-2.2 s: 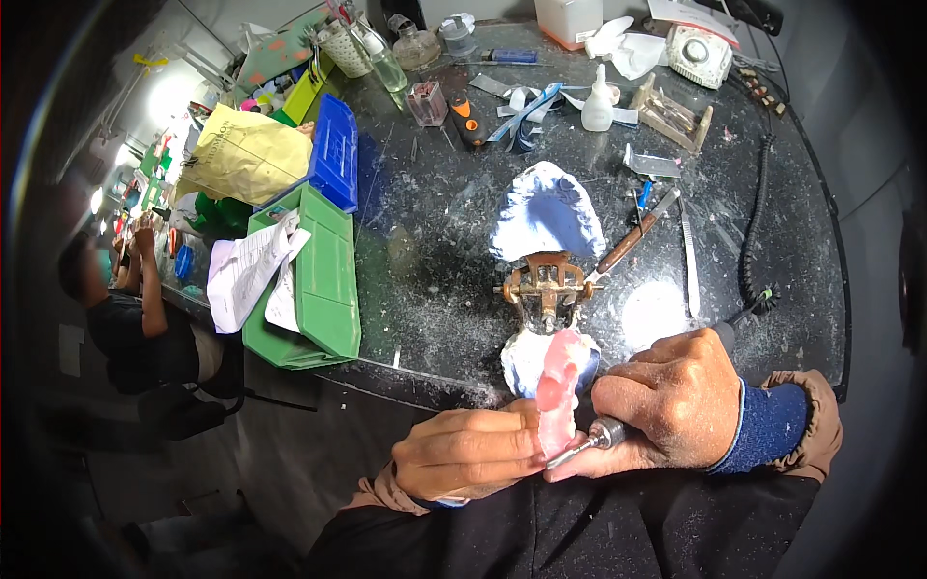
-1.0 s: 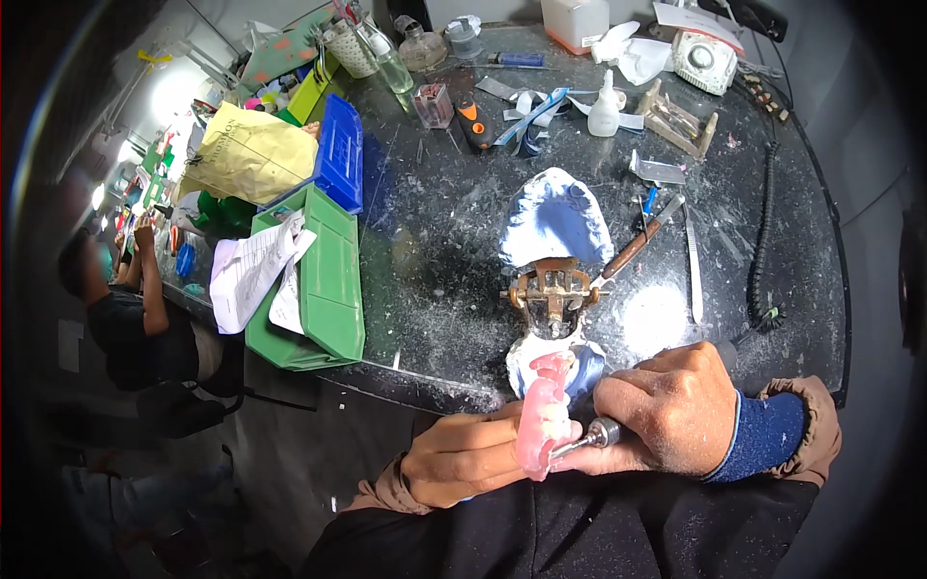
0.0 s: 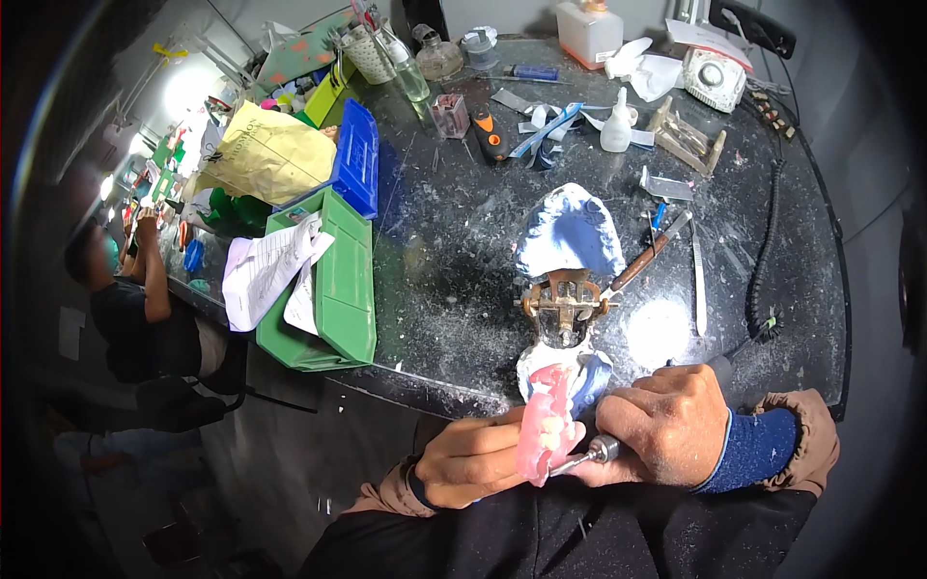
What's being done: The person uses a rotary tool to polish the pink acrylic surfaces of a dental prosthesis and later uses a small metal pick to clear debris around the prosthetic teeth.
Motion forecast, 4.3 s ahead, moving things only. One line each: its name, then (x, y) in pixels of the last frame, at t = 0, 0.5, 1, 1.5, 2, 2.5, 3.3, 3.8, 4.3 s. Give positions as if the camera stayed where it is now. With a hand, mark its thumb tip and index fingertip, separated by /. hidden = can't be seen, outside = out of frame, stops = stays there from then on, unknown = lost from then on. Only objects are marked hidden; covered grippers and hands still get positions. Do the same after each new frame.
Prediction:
pink acrylic denture: (545, 423) (561, 421) (599, 404) (604, 401) (612, 397) (614, 396) (574, 387) (582, 401) (596, 389)
corded rotary handpiece: (616, 441) (617, 414) (652, 393) (657, 396) (663, 403) (668, 394) (667, 393) (724, 396) (724, 388)
left hand: (547, 462)/(557, 446) (552, 448)/(554, 444) (551, 445)/(558, 436) (555, 448)/(556, 437) (550, 445)/(564, 439) (554, 444)/(569, 436) (560, 443)/(555, 439) (574, 449)/(554, 431) (546, 435)/(535, 424)
right hand: (565, 472)/(626, 429) (577, 441)/(622, 404) (584, 441)/(629, 386) (592, 437)/(636, 394) (604, 442)/(637, 396) (618, 424)/(643, 386) (598, 437)/(629, 372) (627, 402)/(624, 353) (635, 380)/(648, 362)

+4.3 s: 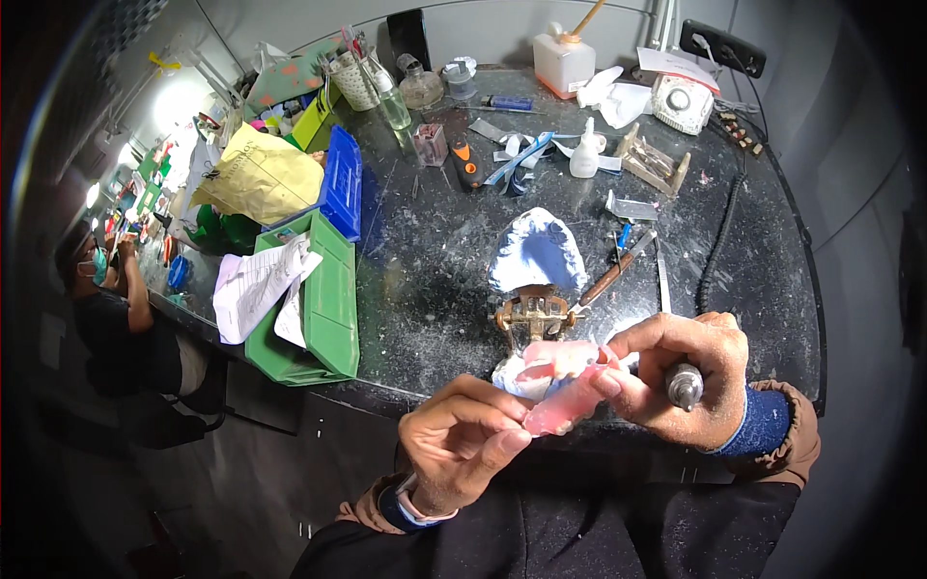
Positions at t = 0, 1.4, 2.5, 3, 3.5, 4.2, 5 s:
pink acrylic denture: (566, 391) (519, 443) (420, 395) (431, 426) (430, 434) (439, 459) (480, 470)
corded rotary handpiece: (685, 382) (691, 316) (666, 151) stops
flat-handled metal pick: (663, 279) (663, 279) (664, 303) (694, 308) (731, 411) (574, 448) (559, 473)
left hand: (522, 435)/(512, 426) (528, 465)/(546, 395) (436, 406)/(454, 367) (435, 449)/(457, 401) (439, 461)/(454, 410) (473, 479)/(443, 421) (464, 485)/(440, 469)
right hand: (601, 380)/(613, 364) (638, 337)/(638, 258) (698, 289)/(677, 284) (714, 301)/(708, 291) (747, 450)/(756, 419) (565, 475)/(569, 458) (508, 491)/(541, 463)

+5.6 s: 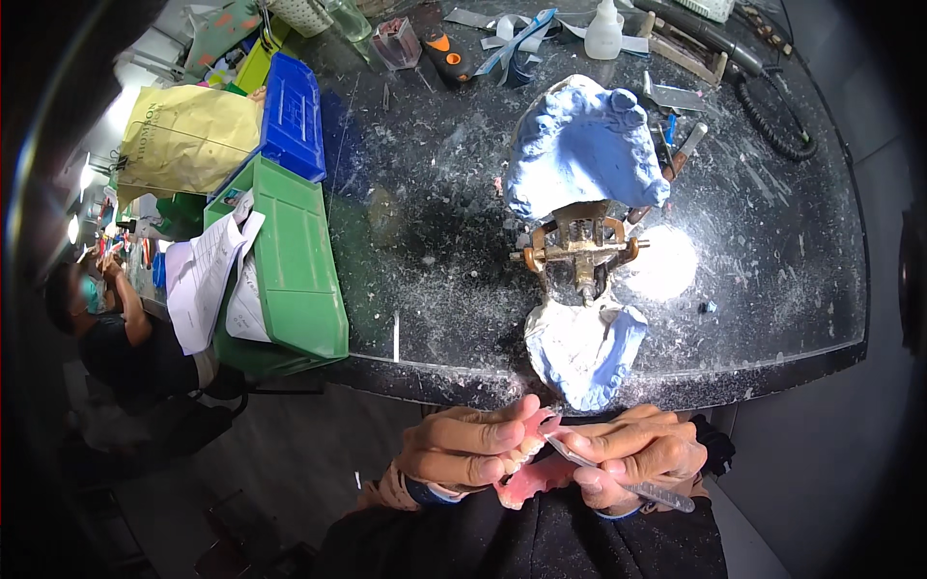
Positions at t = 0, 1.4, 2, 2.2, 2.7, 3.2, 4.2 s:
pink acrylic denture: (533, 457) (501, 455) (495, 429) (495, 427) (500, 437) (518, 447) (516, 435)
flat-handled metal pick: (621, 476) (674, 451) (653, 461) (653, 457) (644, 455) (647, 456) (642, 467)
left hand: (514, 470)/(484, 467) (549, 459)/(541, 395) (507, 452)/(525, 414) (509, 452)/(528, 420) (513, 459)/(531, 428) (520, 484)/(552, 458) (508, 461)/(540, 457)
right hand: (551, 480)/(606, 459) (608, 444)/(635, 418) (602, 470)/(631, 444) (582, 464)/(629, 438) (588, 469)/(629, 450) (592, 483)/(629, 466) (592, 482)/(623, 458)

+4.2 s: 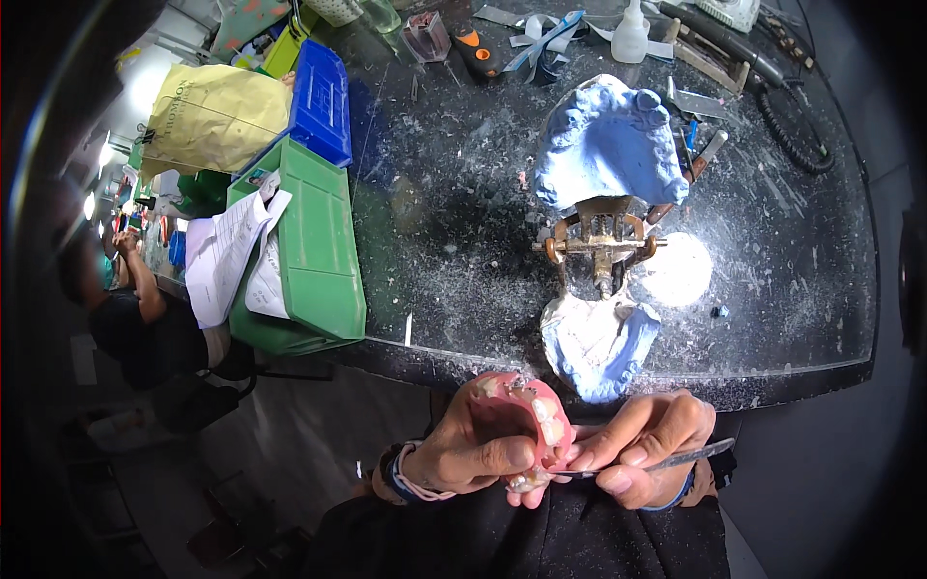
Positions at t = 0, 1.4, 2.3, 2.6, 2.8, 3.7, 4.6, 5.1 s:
pink acrylic denture: (527, 424) (537, 450) (519, 479) (516, 465) (511, 464) (494, 459) (529, 461) (532, 447)
flat-handled metal pick: (649, 465) (664, 448) (667, 411) (635, 414) (695, 398) (678, 457) (624, 496) (621, 496)
left hand: (518, 449)/(549, 448) (534, 483)/(576, 476) (527, 499)/(525, 451) (552, 482)/(538, 441) (535, 478)/(521, 447) (524, 455)/(510, 444) (508, 497)/(504, 474) (532, 480)/(517, 459)
right hand: (598, 477)/(631, 454) (610, 491)/(642, 469) (585, 460)/(640, 449) (573, 447)/(608, 453) (618, 448)/(661, 441) (662, 470)/(655, 424) (570, 496)/(627, 486) (551, 502)/(607, 480)

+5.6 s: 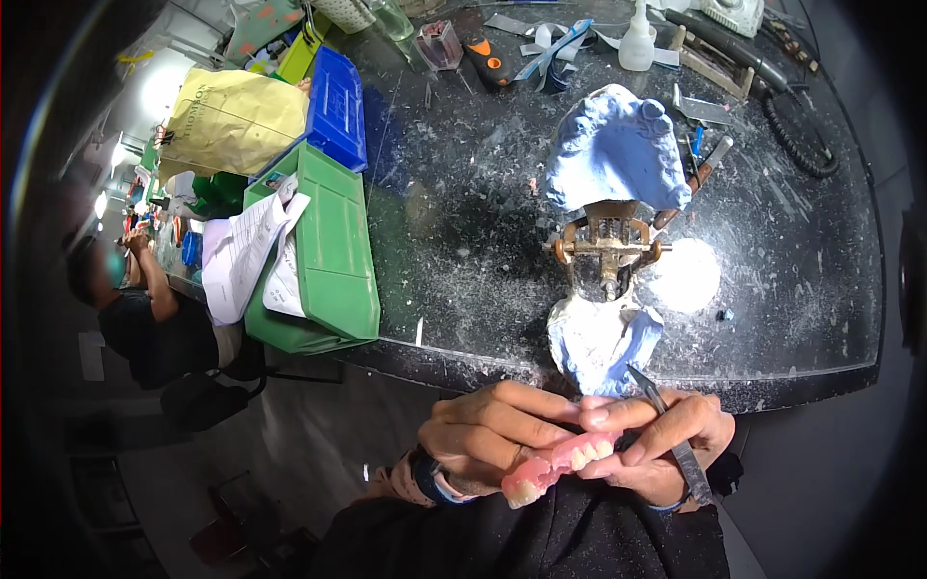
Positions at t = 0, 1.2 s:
pink acrylic denture: (558, 463) (570, 444)
flat-handled metal pick: (672, 434) (841, 312)
left hand: (547, 493)/(535, 461) (559, 486)/(544, 444)
right hand: (586, 483)/(625, 447) (816, 225)/(836, 217)

